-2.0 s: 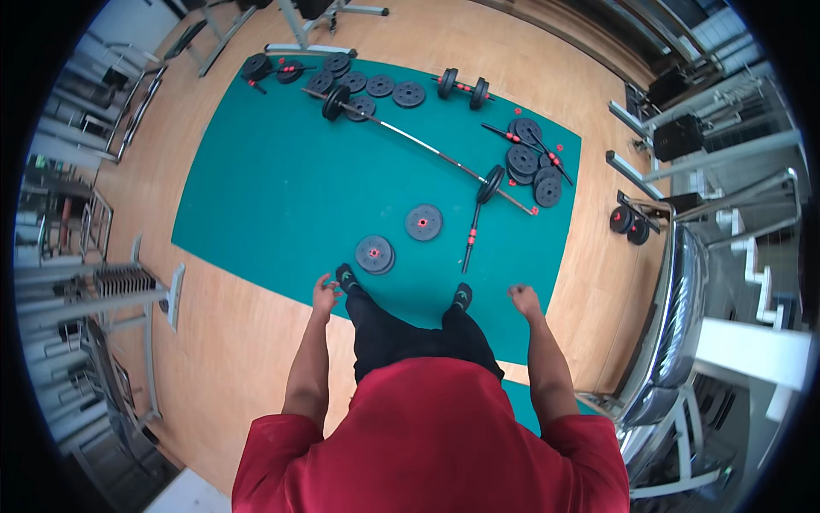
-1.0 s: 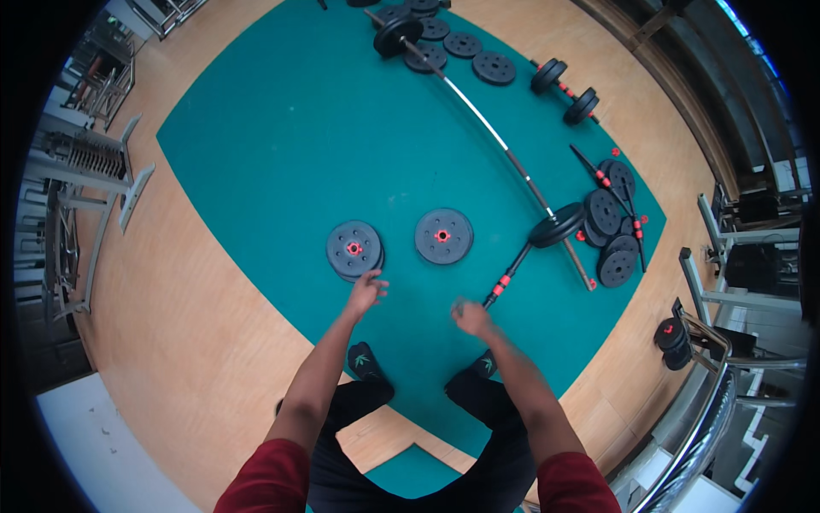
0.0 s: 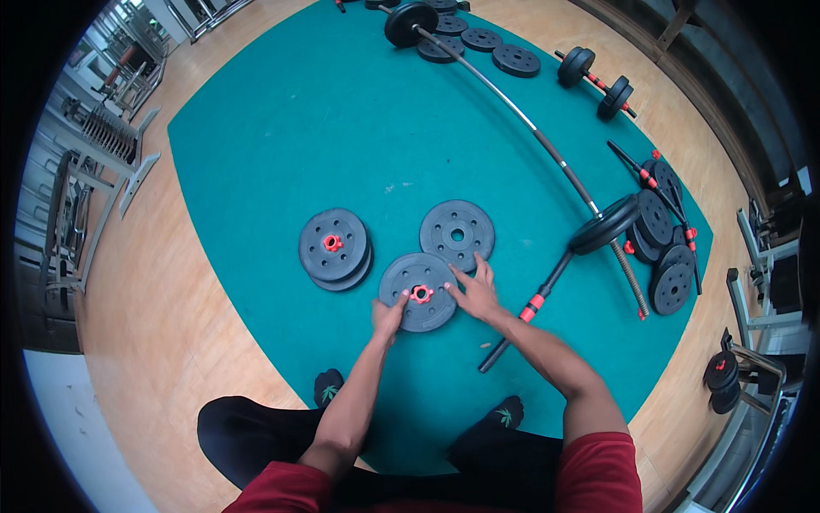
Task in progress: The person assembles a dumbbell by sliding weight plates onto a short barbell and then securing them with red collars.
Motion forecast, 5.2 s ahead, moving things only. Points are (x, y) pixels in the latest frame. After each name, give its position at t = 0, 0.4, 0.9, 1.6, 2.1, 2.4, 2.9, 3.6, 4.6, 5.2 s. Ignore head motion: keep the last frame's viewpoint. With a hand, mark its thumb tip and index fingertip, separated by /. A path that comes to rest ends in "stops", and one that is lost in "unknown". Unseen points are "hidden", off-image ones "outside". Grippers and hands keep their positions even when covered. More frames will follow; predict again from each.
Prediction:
short black dumbbell bar with red grip: (532, 308) (532, 308) (532, 308) (532, 308) (532, 308) (532, 308) (540, 321) (568, 318) (304, 413) hidden
dark gray weight plate: (418, 292) (406, 311) stops
dark gray weight plate: (457, 235) (457, 235) (457, 235) (456, 235) (482, 206) stops
dark gray weight plate: (332, 244) (332, 244) (336, 242) (383, 221) (405, 214) stops
red star-shaped collar: (422, 294) (409, 320) (435, 304) (466, 284) stops
red star-shaped collar: (332, 242) (332, 242) (337, 241) (438, 192) stops
left hand: (405, 291)/(388, 299) (398, 313)/(371, 324) (334, 255)/(301, 259) (388, 260)/(351, 237) (434, 297)/(410, 261) (432, 313)/(419, 267) (408, 314)/(407, 266) (414, 293)/(408, 254) (304, 422)/(313, 373) (71, 212)/(94, 189)
right hand: (447, 288)/(451, 268) (419, 334)/(407, 306) (456, 306)/(449, 282) (461, 275)/(449, 251) (524, 237)/(506, 215) (520, 278)/(523, 245) (534, 315)/(556, 306) (565, 325)/(569, 311) (330, 432)/(321, 396) (81, 114)/(107, 66)

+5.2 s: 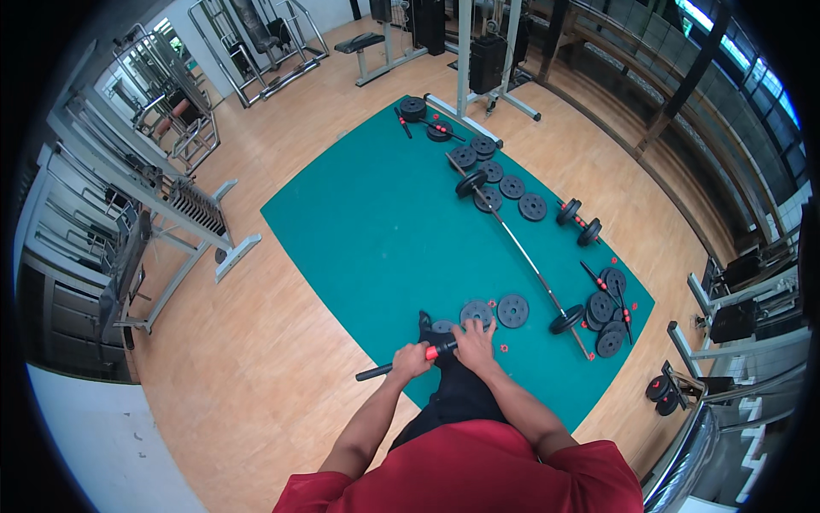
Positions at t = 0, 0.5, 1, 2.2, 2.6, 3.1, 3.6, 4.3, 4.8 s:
short black dumbbell bar with red grip: (425, 355) (343, 300) (360, 226) (399, 100) (418, 78) (448, 96) (449, 131) (452, 130) (444, 129)
thick dark gray weight plate: (463, 158) (463, 158) (463, 158) (463, 158) (463, 158) (463, 158) (467, 168) (470, 159) (456, 137)
left hand: (432, 359)/(428, 349) (353, 299)/(343, 309) (369, 228)/(360, 233) (397, 107)/(393, 108) (416, 88)/(413, 88) (450, 107)/(448, 108) (455, 140)/(453, 141) (455, 138)/(461, 140) (444, 134)/(452, 138)
right hand: (461, 346)/(457, 330) (519, 266)/(531, 258) (492, 211)/(495, 220) (474, 168)/(473, 173) (428, 155)/(427, 161) (441, 148)/(448, 153) (454, 165)/(464, 161) (471, 152)/(481, 159) (449, 134)/(458, 136)

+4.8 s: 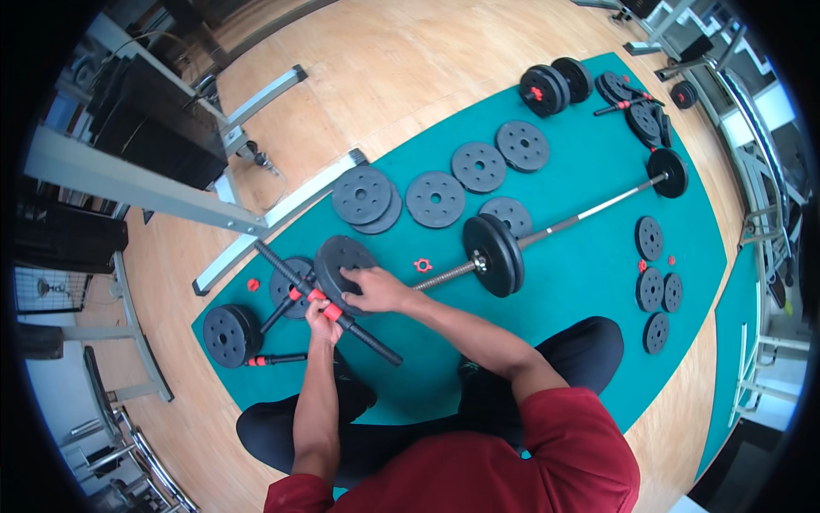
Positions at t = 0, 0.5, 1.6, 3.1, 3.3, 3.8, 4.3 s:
short black dumbbell bar with red grip: (324, 304) (321, 314) (336, 300) (328, 321) (330, 322) (349, 300) (347, 312)
thick dark gray weight plate: (346, 273) (352, 288) (362, 281) (353, 306) (355, 309) (372, 292) (370, 298)
thick dark gray weight plate: (521, 145) (521, 145) (521, 145) (521, 145) (521, 145) (522, 145) (528, 161)
long barbell with black plates: (591, 212) (591, 212) (588, 234) (595, 224) stops
left hand: (325, 301)/(331, 279) (317, 307)/(328, 293) (336, 292)/(345, 285) (327, 310)/(344, 306) (329, 313)/(345, 310) (357, 295)/(354, 282) (352, 303)/(351, 295)
right hand: (346, 298)/(345, 267) (390, 241)/(393, 222) (490, 261)/(498, 254) (398, 273)/(398, 247) (405, 270)/(406, 247) (506, 168)/(516, 144) (509, 186)/(530, 155)

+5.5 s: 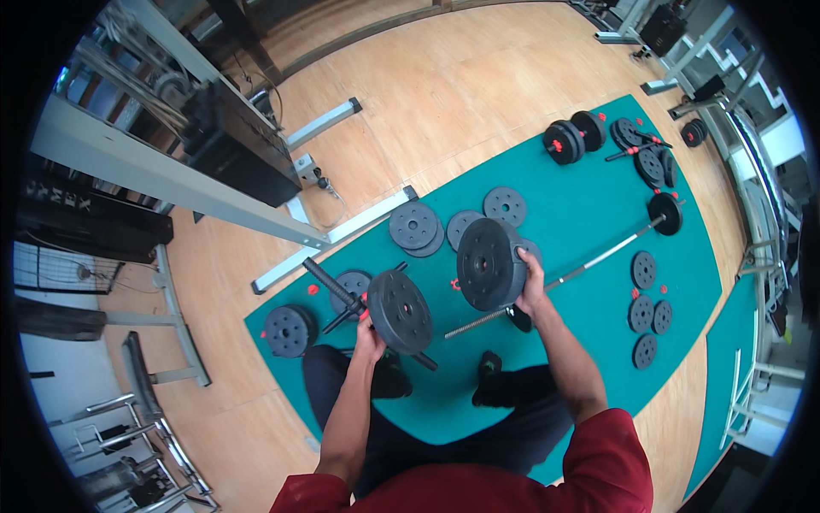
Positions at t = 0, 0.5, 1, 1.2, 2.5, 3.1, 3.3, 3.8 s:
short black dumbbell bar with red grip: (366, 317) (302, 355) (459, 377) (547, 375) (629, 390) (568, 337) (580, 339) (589, 339)
thick dark gray weight plate: (400, 312) (354, 365) (493, 388) (561, 387) (638, 390) (577, 341) (588, 341) (594, 339)
thick dark gray weight plate: (491, 264) (642, 450) (669, 505) (675, 507) (685, 368) (621, 314) (626, 308) (622, 299)
left hand: (375, 313)/(383, 304) (318, 352)/(319, 340) (489, 364)/(486, 365) (564, 364)/(557, 369) (634, 383)/(631, 386) (575, 334)/(569, 336) (584, 335)/(583, 337) (596, 339)/(592, 337)
right hand: (523, 249)/(500, 248) (670, 430)/(632, 402) (680, 498)/(668, 481) (684, 501)/(674, 486) (678, 366)/(672, 349) (608, 316)/(611, 292) (613, 307)/(616, 286) (602, 306)/(608, 283)

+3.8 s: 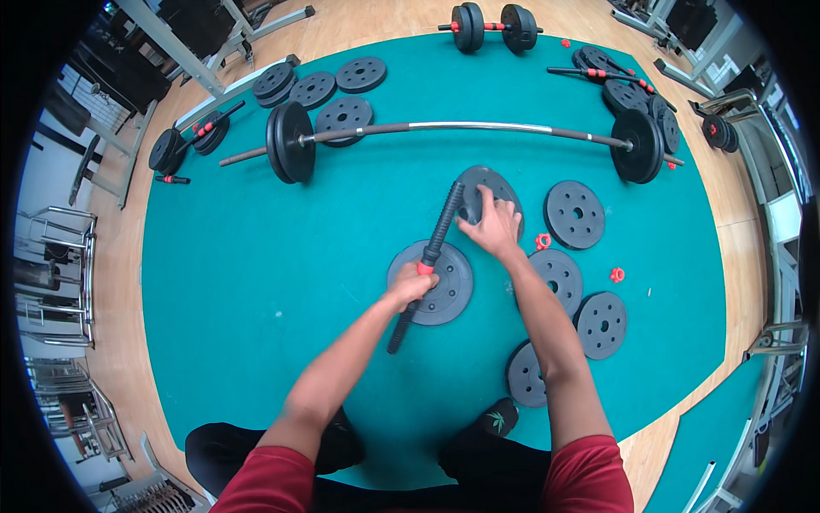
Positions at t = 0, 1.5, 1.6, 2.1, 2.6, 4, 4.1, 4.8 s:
short black dumbbell bar with red grip: (420, 274) (309, 283) (312, 284) (356, 295) (378, 285) (456, 280) (480, 277) (482, 308)
thick dark gray weight plate: (432, 281) (432, 271) (450, 272) (444, 278) (408, 278) (499, 291) (522, 292) (522, 321)
left hand: (434, 281)/(432, 277) (314, 291)/(315, 283) (317, 293)/(318, 286) (357, 301)/(357, 295) (385, 293)/(384, 286) (421, 268)/(417, 250) (428, 236)/(424, 218) (459, 251)/(480, 213)
right hand: (459, 222)/(483, 187) (432, 302)/(435, 257) (454, 268)/(461, 245) (446, 267)/(469, 246) (398, 283)/(418, 252) (500, 301)/(508, 295) (518, 303)/(526, 296) (524, 327)/(530, 321)

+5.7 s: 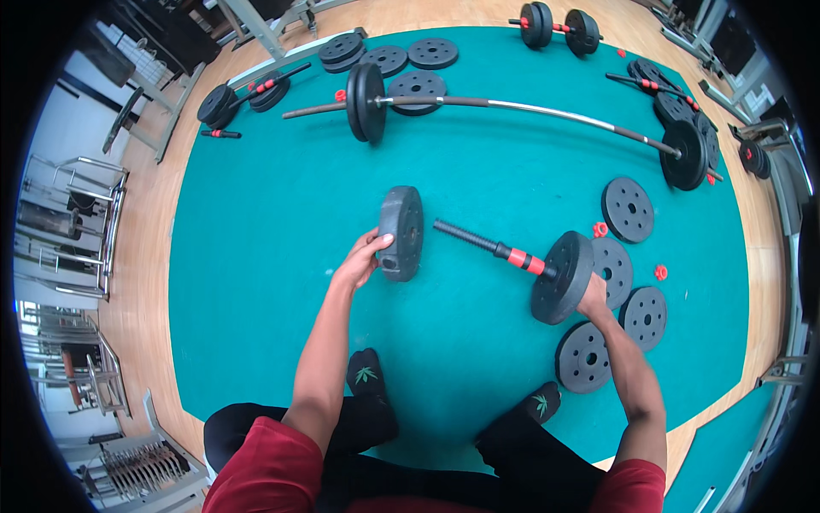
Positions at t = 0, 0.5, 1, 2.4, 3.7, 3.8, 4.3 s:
short black dumbbell bar with red grip: (525, 262) (493, 247) (458, 233) (466, 251) (470, 250) stops
dark gray weight plate: (610, 272) (610, 272) (610, 272) (603, 272) (559, 253) (558, 251) (540, 258)
thick dark gray weight plate: (562, 277) (533, 255) (501, 239) (511, 253) stops
thick dark gray weight plate: (401, 233) (392, 229) (412, 227) (424, 249) stops
left hand: (390, 236)/(395, 229) (377, 227)/(383, 228) (392, 233)/(399, 216) (415, 256)/(406, 249) stops
right hand: (564, 292)/(570, 281) (541, 265)/(548, 264) (509, 248)/(516, 244) (578, 297)/(603, 269) (566, 246)/(578, 230) (563, 246)/(574, 230) (561, 237)/(548, 234)

